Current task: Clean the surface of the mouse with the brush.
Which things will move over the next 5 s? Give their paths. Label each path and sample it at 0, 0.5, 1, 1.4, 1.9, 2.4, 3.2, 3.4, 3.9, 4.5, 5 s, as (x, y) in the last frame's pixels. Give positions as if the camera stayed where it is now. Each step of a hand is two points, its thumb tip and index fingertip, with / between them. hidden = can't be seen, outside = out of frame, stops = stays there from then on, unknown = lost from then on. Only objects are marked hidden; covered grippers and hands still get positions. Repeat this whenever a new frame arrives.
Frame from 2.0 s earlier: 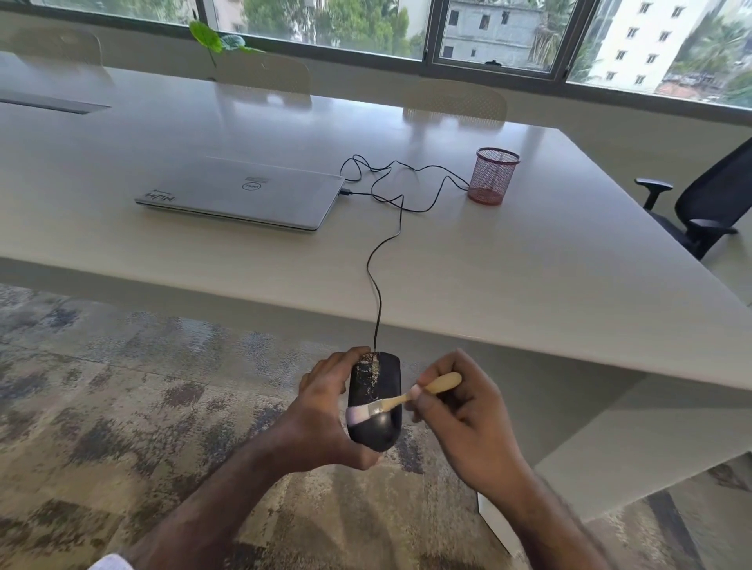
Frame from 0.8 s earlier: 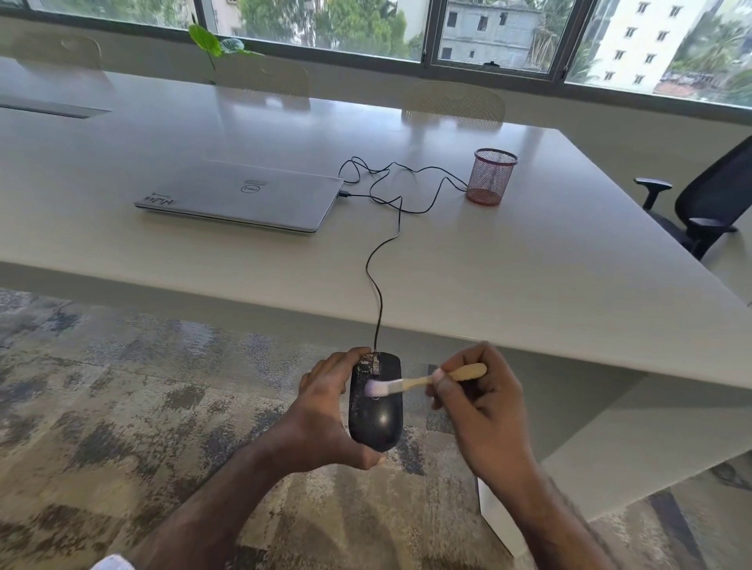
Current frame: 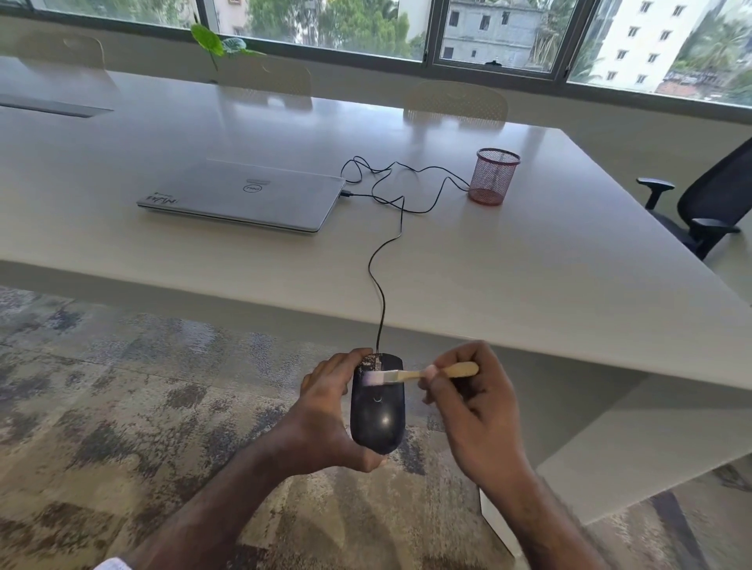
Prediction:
black wired computer mouse: (378, 404) (381, 408) (380, 411) (364, 423) (360, 410) (349, 397) (326, 409) (323, 410) (329, 418) (335, 415) (334, 413)
small wooden-handled brush: (421, 374) (411, 377) (414, 385) (420, 371) (395, 360) (388, 360) (420, 378) (421, 368) (420, 379) (418, 375) (414, 363)
left hand: (380, 461)/(373, 350) (389, 472)/(378, 357) (386, 475)/(382, 359) (359, 489)/(374, 371) (354, 472)/(342, 360) (342, 452)/(341, 388) (338, 457)/(325, 391) (334, 460)/(321, 392) (333, 464)/(326, 398) (336, 461)/(332, 395) (334, 458)/(330, 393)
right hand: (427, 368)/(438, 374) (419, 373)/(424, 375) (427, 377)/(426, 366) (439, 382)/(430, 369) (411, 371)/(402, 362) (404, 371)/(399, 363) (442, 371)/(442, 364) (441, 367)/(441, 359) (442, 370)/(441, 365) (437, 365)/(436, 360) (431, 355)/(430, 352)

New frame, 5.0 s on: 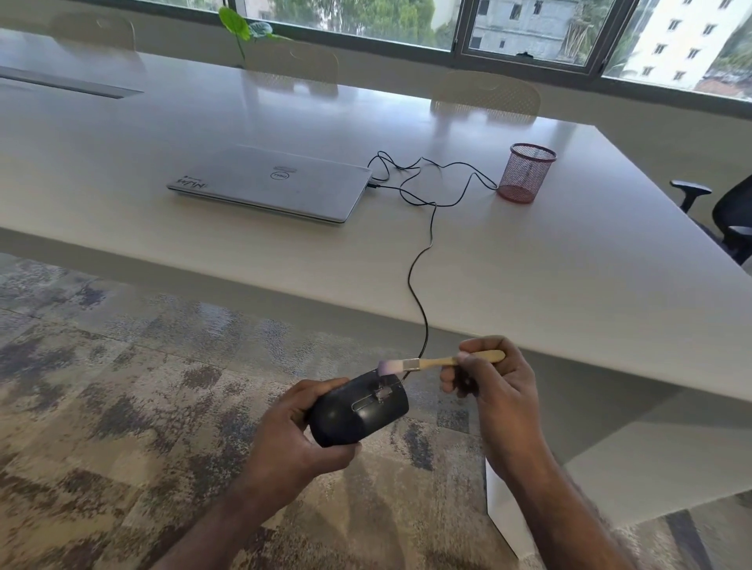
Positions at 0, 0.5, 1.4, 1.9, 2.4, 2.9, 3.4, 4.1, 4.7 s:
small wooden-handled brush: (442, 362) (435, 377) (456, 370) (457, 368) (440, 365) (353, 384) (341, 374) (369, 359) (387, 355)
left hand: (357, 453)/(355, 387) (358, 446)/(354, 383) (357, 450)/(351, 383) (361, 451)/(355, 382) (355, 444)/(345, 380) (365, 439)/(348, 381) (363, 440)/(353, 391) stops
right hand: (460, 355)/(460, 353) (453, 368)/(450, 365) (471, 362)/(471, 363) (468, 359)/(472, 361) (457, 345)/(454, 362) (352, 351)/(360, 364) (336, 339)/(345, 354) (370, 327)/(378, 343) (389, 325)/(398, 340)

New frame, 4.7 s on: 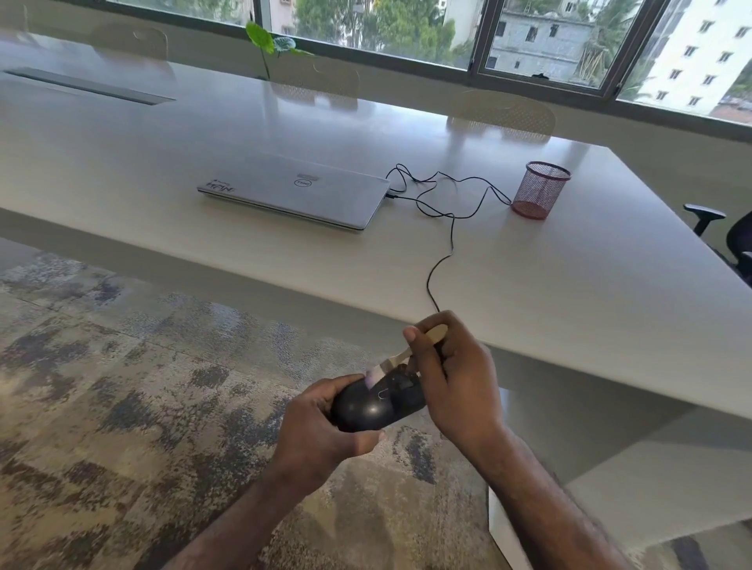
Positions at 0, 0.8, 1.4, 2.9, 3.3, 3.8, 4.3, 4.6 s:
small wooden-handled brush: (405, 355) (407, 366) (422, 346) (422, 342) (433, 351) (453, 349) (456, 348) (456, 343)
right hand: (408, 327)/(416, 341) (409, 342)/(415, 354) (425, 326)/(430, 338) (433, 308)/(432, 326) (443, 319)/(445, 338) (463, 322)/(464, 338) (469, 320)/(469, 337) (469, 311)/(468, 331)

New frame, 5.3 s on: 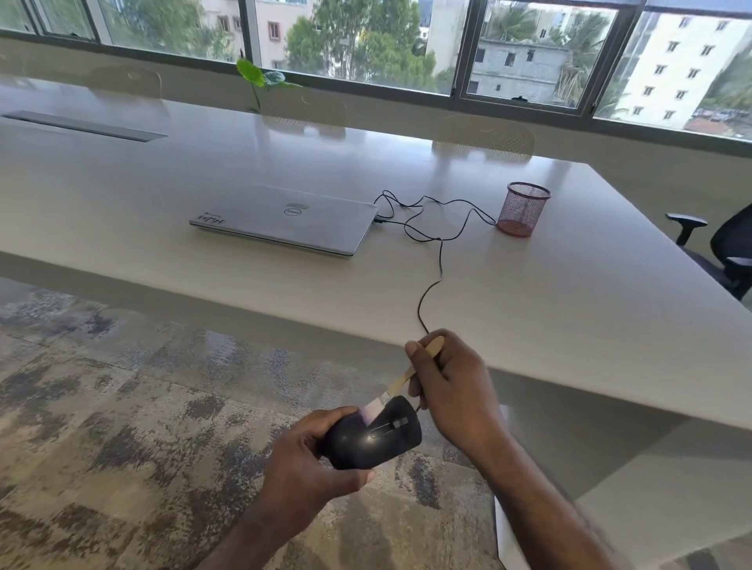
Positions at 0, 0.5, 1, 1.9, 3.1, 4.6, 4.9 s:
black wired computer mouse: (371, 434) (370, 434) (373, 433) (366, 418) (360, 424) (375, 403) (373, 400)
small wooden-handled brush: (403, 380) (421, 376) (419, 371) (459, 376) (442, 372) (430, 403) (427, 414)
left hand: (370, 483)/(365, 415) (367, 485)/(363, 416) (371, 483)/(367, 413) (367, 476)/(361, 410) (361, 483)/(352, 412) (381, 444)/(366, 389) (380, 436)/(360, 384)
right hand: (411, 341)/(413, 361) (432, 341)/(433, 361) (426, 335)/(429, 356) (466, 353)/(467, 369) (445, 351)/(445, 366) (442, 390)/(434, 394) (433, 403)/(430, 409)

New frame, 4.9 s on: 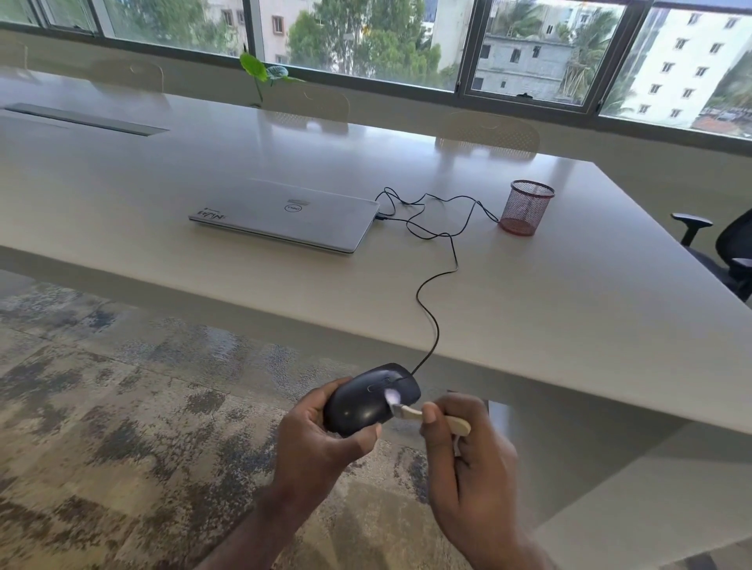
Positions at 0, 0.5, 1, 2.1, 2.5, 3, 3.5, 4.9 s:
small wooden-handled brush: (425, 416) (444, 420) (384, 437) (382, 413) (369, 405) (422, 390) (434, 381) (419, 378)
right hand: (431, 405)/(428, 411) (460, 411)/(447, 413) (389, 425)/(386, 425) (384, 399)/(385, 410) (367, 398)/(364, 407) (435, 373)/(427, 386) (448, 360)/(441, 380) (419, 361)/(421, 378)

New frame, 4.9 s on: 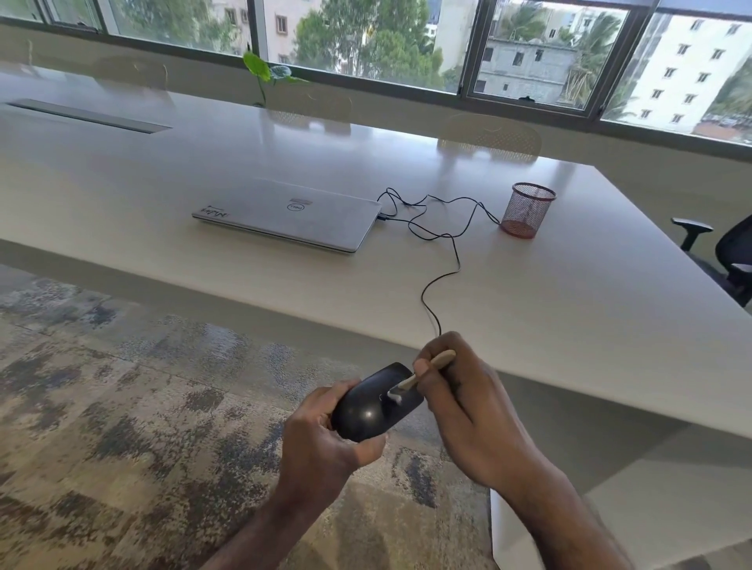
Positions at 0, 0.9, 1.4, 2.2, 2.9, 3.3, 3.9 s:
small wooden-handled brush: (421, 376) (416, 387) (414, 397) (427, 395) (433, 373) (424, 375) (410, 377)
left hand: (384, 445)/(368, 387) (385, 454)/(371, 395) (390, 462)/(376, 403) (398, 455)/(383, 395) (394, 449)/(380, 394) (391, 447)/(379, 392) (391, 440)/(379, 388)
right hand: (420, 360)/(422, 376) (423, 376)/(423, 385) (423, 383)/(421, 393) (431, 383)/(431, 393) (445, 366)/(440, 370) (437, 366)/(427, 369) (423, 362)/(414, 367)

